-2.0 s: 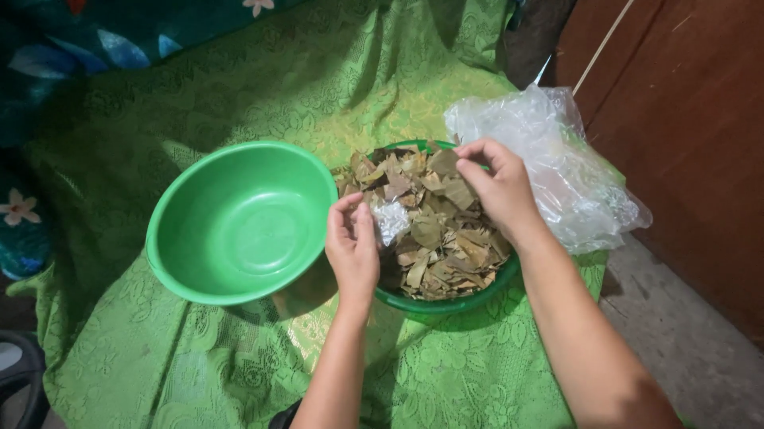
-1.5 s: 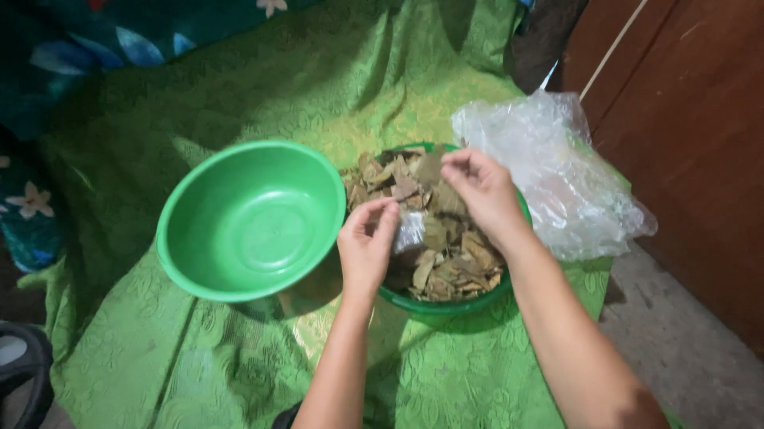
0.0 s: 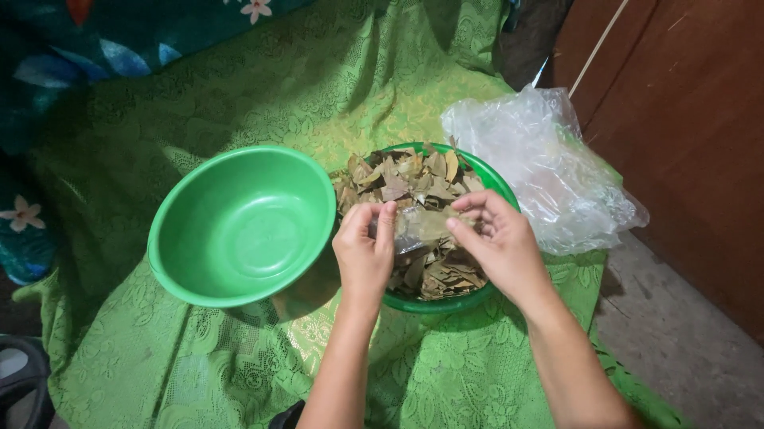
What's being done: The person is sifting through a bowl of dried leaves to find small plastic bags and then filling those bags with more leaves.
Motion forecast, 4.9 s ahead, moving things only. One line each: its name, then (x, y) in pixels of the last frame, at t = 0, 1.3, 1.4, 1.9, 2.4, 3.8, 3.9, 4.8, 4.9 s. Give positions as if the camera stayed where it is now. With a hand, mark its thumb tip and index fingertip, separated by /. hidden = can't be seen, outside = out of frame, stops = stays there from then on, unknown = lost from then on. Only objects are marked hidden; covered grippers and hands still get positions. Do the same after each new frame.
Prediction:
small clear plastic bag: (409, 230) (421, 234) (420, 234) (409, 234) (404, 230) (398, 231) (403, 222) (384, 208) (385, 207)
broad olive dried leaf: (432, 224) (424, 238) (424, 238) hidden hidden hidden hidden hidden hidden
left hand: (391, 205)/(392, 217) (407, 208)/(404, 221) (408, 209)/(403, 221) (421, 240)/(408, 203) (410, 225)/(395, 198) (405, 226)/(399, 204) (390, 218)/(382, 198) (363, 195)/(372, 181) (364, 198)/(373, 181)
right hand: (456, 225)/(461, 205) (437, 228)/(441, 212) (438, 229)/(441, 215) (439, 230)/(442, 215) (431, 223)/(434, 212) (422, 232)/(418, 204) (431, 209)/(430, 181) (427, 186)/(430, 184) (438, 184)/(441, 186)

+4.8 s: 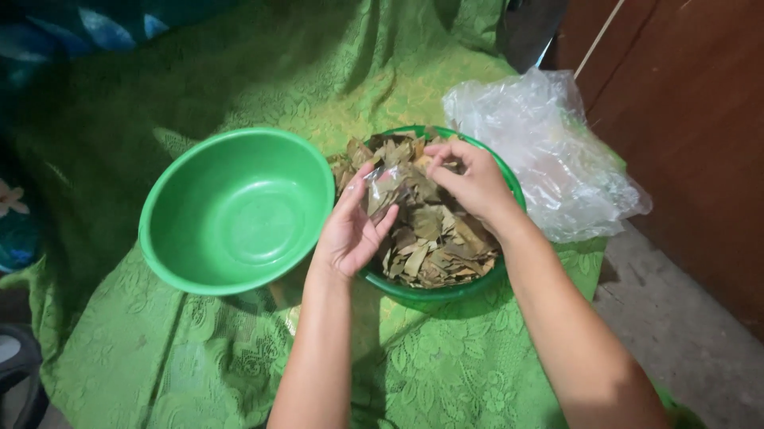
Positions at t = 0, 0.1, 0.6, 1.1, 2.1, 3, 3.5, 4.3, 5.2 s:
small clear plastic bag: (384, 193) (386, 191) (379, 186) (386, 191) (392, 191) (398, 193) (400, 196) (401, 199) (413, 203)
brown dried leaf: hidden hidden hidden (425, 151) (410, 179) (411, 174) hidden hidden hidden
left hand: (363, 180)/(372, 165) (364, 182)/(373, 165) (353, 182)/(361, 165) (361, 181)/(373, 165) (366, 182)/(379, 167) (395, 196)/(392, 169) (399, 197)/(394, 165) (404, 196)/(404, 185) (417, 203)/(407, 185)
right hand: (430, 170)/(433, 168) (442, 167)/(444, 170) (400, 173)/(403, 174) (437, 151)/(442, 140) (423, 181)/(417, 172) (419, 185)/(421, 160) (430, 191)/(422, 180) (428, 192)/(435, 175) (428, 204)/(428, 187)

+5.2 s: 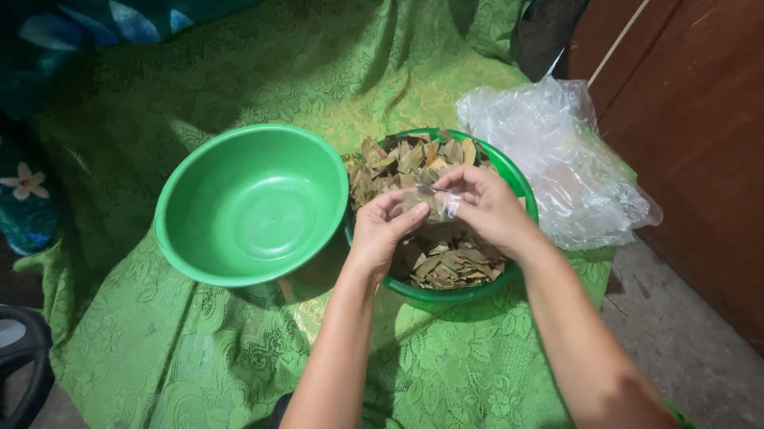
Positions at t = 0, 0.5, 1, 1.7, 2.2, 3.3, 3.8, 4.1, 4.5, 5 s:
small clear plastic bag: (426, 205) (429, 204) (420, 200) (393, 192) (402, 190) (403, 198) stops
pale green dried leaf: hidden hidden hidden (431, 211) (450, 183) (437, 172) (422, 182) (423, 179) (418, 187) hidden
left hand: (430, 205)/(420, 187) (433, 206)/(423, 192) (424, 203)/(413, 194) (380, 187)/(386, 178) (385, 191)/(391, 180) (394, 192)/(403, 181) (394, 193)/(403, 181) (398, 190)/(406, 185) stops
right hand: (441, 207)/(442, 190) (448, 211)/(447, 194) (444, 201)/(442, 188) (439, 220)/(437, 216) (461, 178)/(459, 163) (452, 170)/(454, 157) (437, 183)/(442, 172) (437, 177)/(441, 166) (433, 198)/(433, 170) (431, 198)/(432, 172)

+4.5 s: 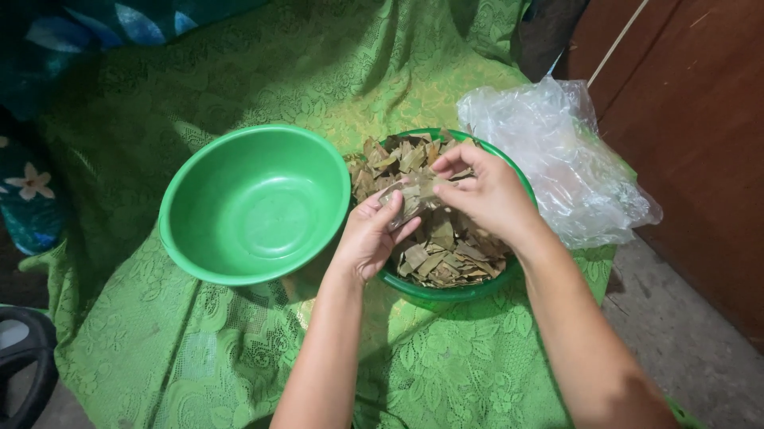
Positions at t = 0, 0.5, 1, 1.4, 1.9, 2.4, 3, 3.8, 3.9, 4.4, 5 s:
small clear plastic bag: (406, 199) (407, 198) (407, 199) (403, 203) (378, 180) (385, 191) (392, 194) (409, 201) stops
small dried leaf: hidden hidden hidden hidden hidden (444, 220) (454, 195) (429, 183) (422, 190) (420, 197) hidden
left hand: (402, 190)/(409, 184) (406, 190)/(413, 181) (402, 192)/(409, 180) (404, 193)/(406, 180) (363, 178)/(372, 163) (372, 184)/(381, 170) (376, 187)/(386, 171) (400, 195)/(409, 182) (403, 197)/(412, 187) (406, 198)/(414, 187) (392, 188)/(413, 180)
right hand: (435, 197)/(435, 170) (432, 197)/(433, 171) (425, 191)/(421, 154) (412, 198)/(408, 163) (430, 233)/(421, 227) (445, 220)/(443, 203) (460, 186)/(460, 190) (430, 187)/(429, 163) (430, 190)/(428, 173) (436, 193)/(438, 181) (431, 203)/(439, 177)

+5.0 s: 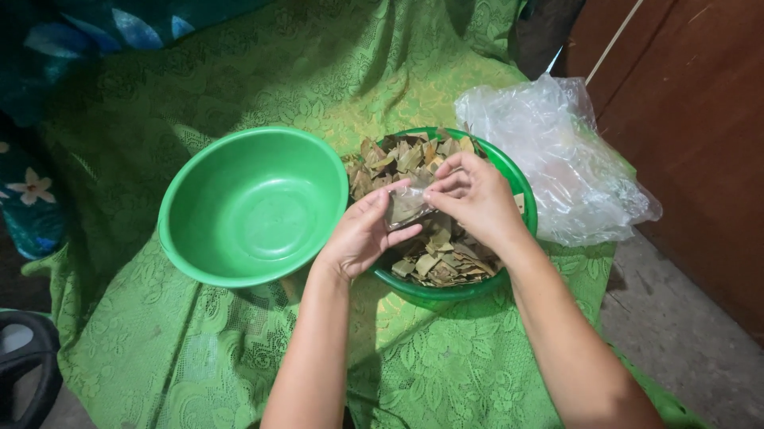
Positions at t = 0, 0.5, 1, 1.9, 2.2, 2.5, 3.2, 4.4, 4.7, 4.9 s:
small clear plastic bag: (408, 204) (405, 206) (402, 204) (394, 192) (403, 193) (406, 208) (255, 174) (265, 174) stops
left hand: (389, 188)/(411, 180) (385, 184)/(411, 179) (384, 186)/(409, 176) (381, 189)/(386, 168) (391, 194)/(390, 170) (419, 227)/(419, 197) (253, 172)/(247, 166) (345, 268)/(318, 218) (319, 262)/(322, 233) (334, 269)/(320, 228)
right hand: (429, 202)/(437, 177) (428, 206)/(427, 170) (415, 206)/(425, 174) (452, 182)/(454, 160) (418, 211)/(430, 176) (427, 220)/(425, 180) (577, 275)/(569, 253) (548, 183)/(556, 153) (529, 171)/(528, 153) (543, 163)/(547, 153)

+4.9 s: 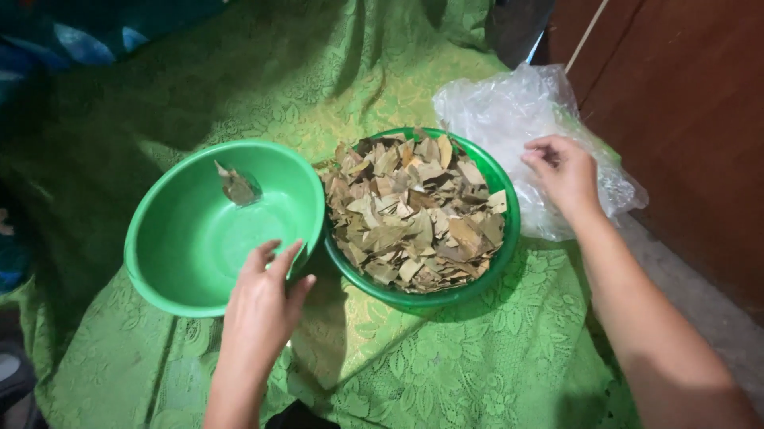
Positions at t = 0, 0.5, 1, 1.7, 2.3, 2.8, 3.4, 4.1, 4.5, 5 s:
small clear plastic bag: (525, 155) (455, 192) (438, 243) (435, 268) (381, 236) (325, 220) (323, 224) (403, 237) (397, 237) (409, 243)
olive dried leaf piece: hidden hidden hidden hidden hidden hidden (383, 237) (414, 229) (434, 223) (417, 235)
left hand: (312, 283)/(295, 242) (433, 209)/(436, 192) (420, 243)/(420, 233) (420, 264)/(427, 247) (381, 251)/(375, 219) (340, 226)/(326, 196) (337, 234)/(316, 198) (420, 237)/(415, 216) (424, 247)/(391, 190) (403, 244)/(395, 190)
right hand: (522, 158)/(525, 147) (481, 206)/(484, 183) (451, 253)/(460, 235) (458, 275)/(446, 268) (344, 325)/(318, 256) unknown

